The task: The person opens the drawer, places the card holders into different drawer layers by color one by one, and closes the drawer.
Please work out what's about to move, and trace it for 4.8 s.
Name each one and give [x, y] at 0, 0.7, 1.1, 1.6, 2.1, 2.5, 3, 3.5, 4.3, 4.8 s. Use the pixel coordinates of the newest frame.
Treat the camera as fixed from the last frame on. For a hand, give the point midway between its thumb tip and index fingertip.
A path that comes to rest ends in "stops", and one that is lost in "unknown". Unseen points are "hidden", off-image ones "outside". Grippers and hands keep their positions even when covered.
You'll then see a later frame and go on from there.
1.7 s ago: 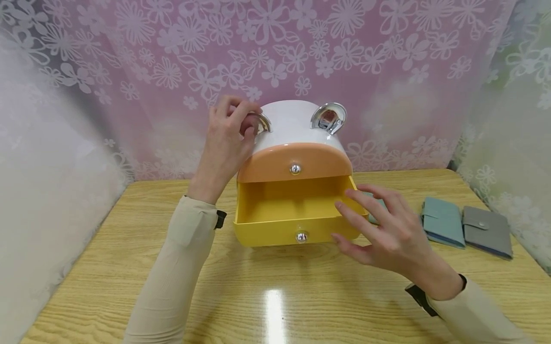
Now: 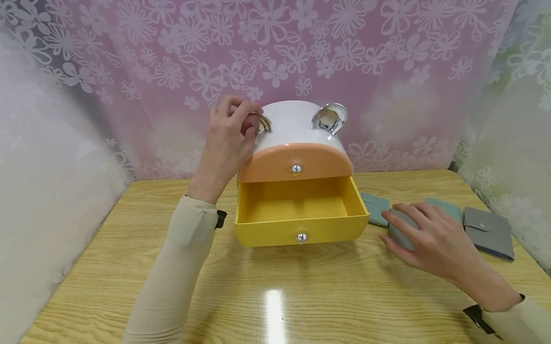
right hand: [387, 227] [387, 241] [392, 243] [392, 245] [392, 241] [395, 237] [401, 231] [413, 236] [413, 228] [417, 225]

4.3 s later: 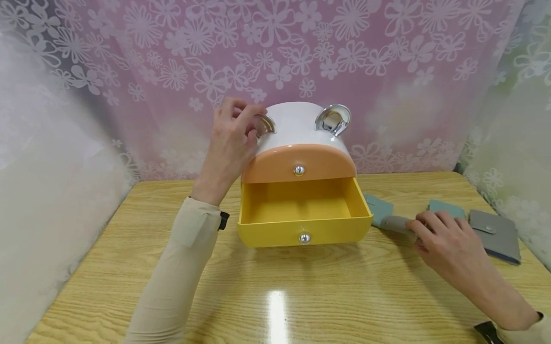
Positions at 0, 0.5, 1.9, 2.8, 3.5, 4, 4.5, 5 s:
gray card holder: [405, 226] [403, 222] [406, 196] [397, 192] [376, 192] [360, 192] [340, 196] [324, 200]
right hand: [417, 230] [421, 227] [435, 208] [428, 203] [406, 206] [390, 205] [369, 210] [352, 210]

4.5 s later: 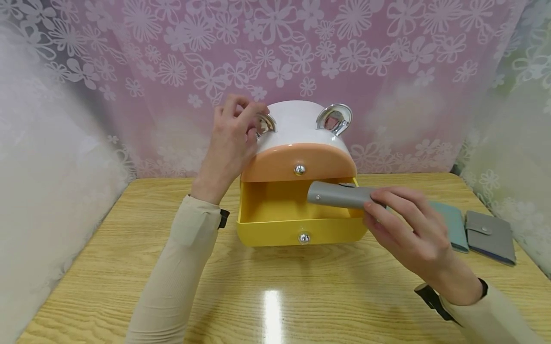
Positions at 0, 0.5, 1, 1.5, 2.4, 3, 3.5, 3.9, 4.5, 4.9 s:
gray card holder: [342, 196] [325, 200] [315, 199] [311, 205] [316, 210] stops
right hand: [372, 210] [354, 210] [343, 206] [338, 205] [349, 209] [364, 205] [376, 202] [389, 202] [404, 200] [413, 201]

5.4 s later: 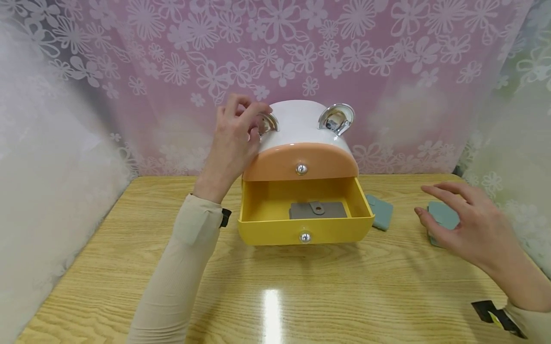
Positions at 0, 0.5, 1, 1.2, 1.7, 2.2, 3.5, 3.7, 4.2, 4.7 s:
gray card holder: [499, 237] [499, 237] [499, 237] [499, 237] [499, 237] [499, 237] [481, 237] [480, 238] [483, 232] [481, 225]
right hand: [426, 201] [437, 201] [450, 202] [451, 201] [458, 206] [466, 216] [474, 244] [471, 246] [477, 246] [485, 228]

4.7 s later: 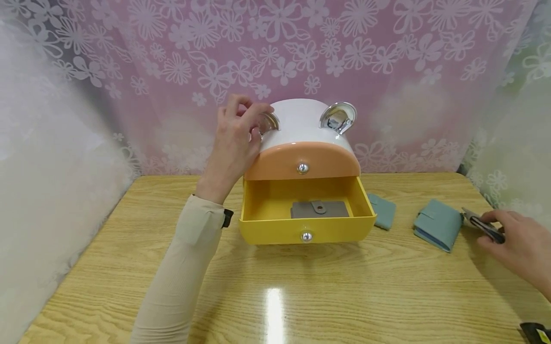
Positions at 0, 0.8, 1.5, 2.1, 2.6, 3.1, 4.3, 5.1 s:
gray card holder: [484, 226] [489, 223] [490, 222] [483, 211] [472, 204] [460, 197] [440, 191] [421, 184]
right hand: [490, 228] [500, 220] [505, 217] [496, 207] [490, 203] [484, 202] [466, 200] [450, 193]

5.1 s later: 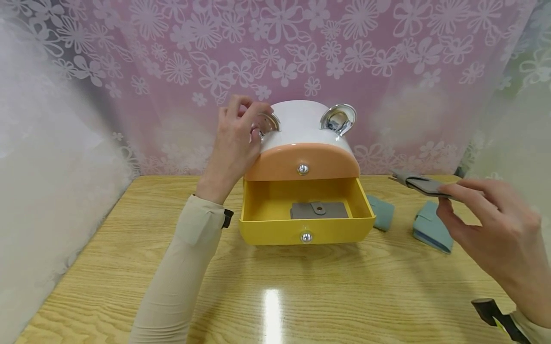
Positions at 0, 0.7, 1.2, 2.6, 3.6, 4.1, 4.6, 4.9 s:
gray card holder: [421, 185] [408, 183] [403, 183] [366, 195] [339, 201] [333, 197] [330, 198] [328, 202]
right hand: [449, 195] [441, 193] [438, 195] [395, 212] [362, 216] [354, 206] [347, 202] [347, 207]

